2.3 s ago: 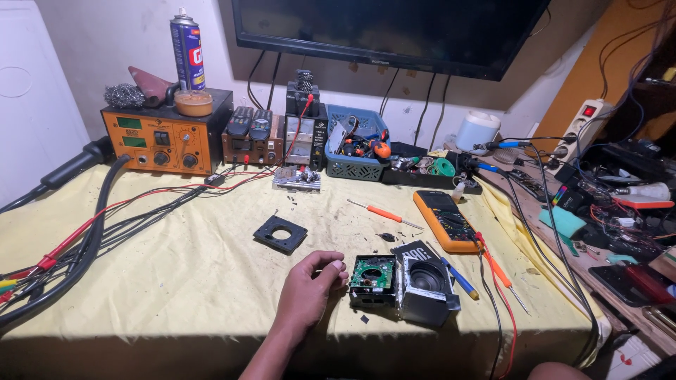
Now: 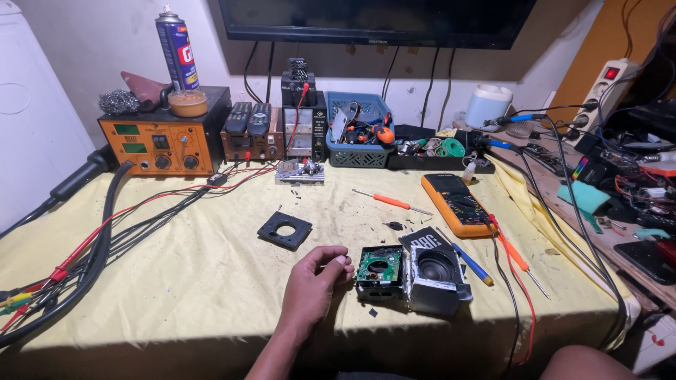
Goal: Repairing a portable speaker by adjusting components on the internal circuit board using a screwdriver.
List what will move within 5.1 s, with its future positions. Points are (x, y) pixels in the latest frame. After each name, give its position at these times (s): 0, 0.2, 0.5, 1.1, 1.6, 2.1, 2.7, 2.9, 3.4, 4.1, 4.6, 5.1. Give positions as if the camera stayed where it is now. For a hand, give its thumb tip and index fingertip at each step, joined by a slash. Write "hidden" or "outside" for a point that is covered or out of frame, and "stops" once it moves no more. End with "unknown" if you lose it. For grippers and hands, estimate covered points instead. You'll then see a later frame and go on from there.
green circuit board: (379, 265) (379, 265) (379, 265) (379, 265) (379, 265) (384, 267) (384, 268) (383, 267) (389, 256) stops
left hand: (343, 258)/(350, 253) (345, 258)/(350, 253) (349, 263)/(354, 259) (348, 260)/(354, 257) (359, 260)/(360, 259) (366, 264)/(359, 253) (389, 268)/(376, 259) (396, 269)/(383, 274) (398, 276)/(392, 270) (391, 270)/(382, 267) (395, 259)/(389, 265) (395, 261)/(390, 265)

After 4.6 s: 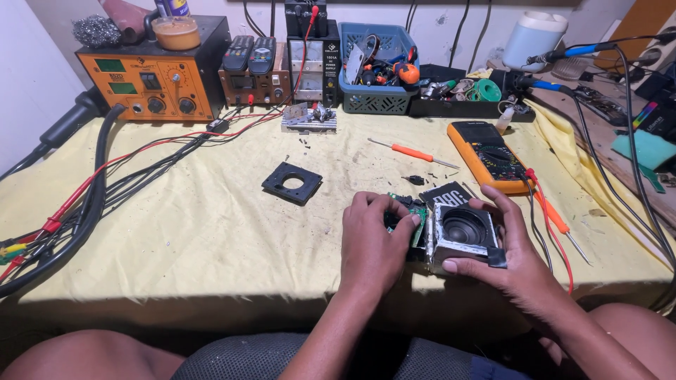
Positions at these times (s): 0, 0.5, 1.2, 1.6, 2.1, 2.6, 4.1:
right hand: (450, 265)/(481, 188) (450, 266)/(479, 190) (449, 266)/(477, 190) (453, 218)/(443, 197) (430, 202)/(429, 203) (425, 203)/(427, 205) (422, 201)/(426, 204)

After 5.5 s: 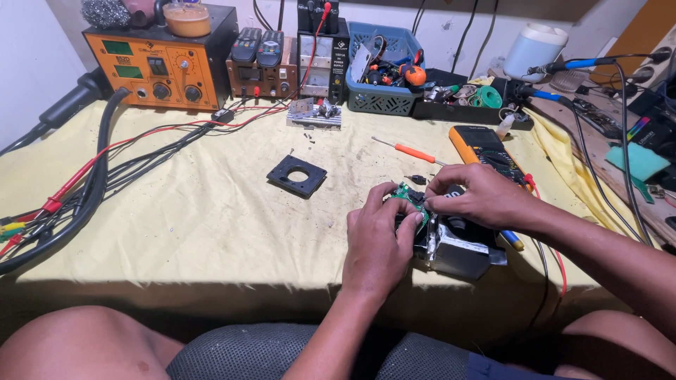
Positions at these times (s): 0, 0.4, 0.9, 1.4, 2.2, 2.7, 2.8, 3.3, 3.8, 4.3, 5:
right hand: (429, 204)/(429, 207) (422, 205)/(431, 206) (433, 206)/(424, 207) (434, 211)/(422, 213) (438, 213)/(422, 213) (439, 215)/(423, 211) (439, 213)/(423, 210) (432, 202)/(422, 196) stops

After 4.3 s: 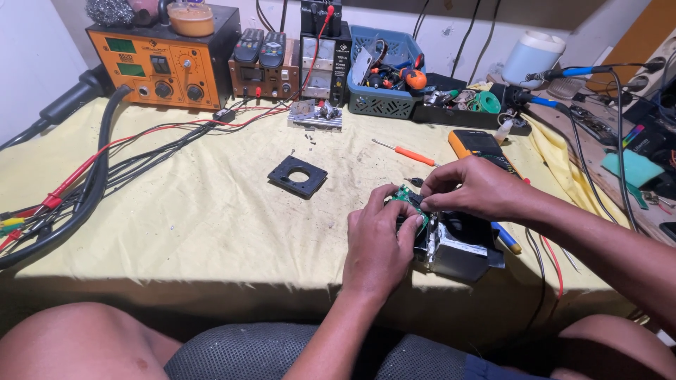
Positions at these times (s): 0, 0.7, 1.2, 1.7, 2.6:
right hand: (428, 205)/(424, 202) (428, 206)/(424, 203) (427, 207)/(424, 205) (426, 205)/(424, 204) (456, 195)/(454, 206)

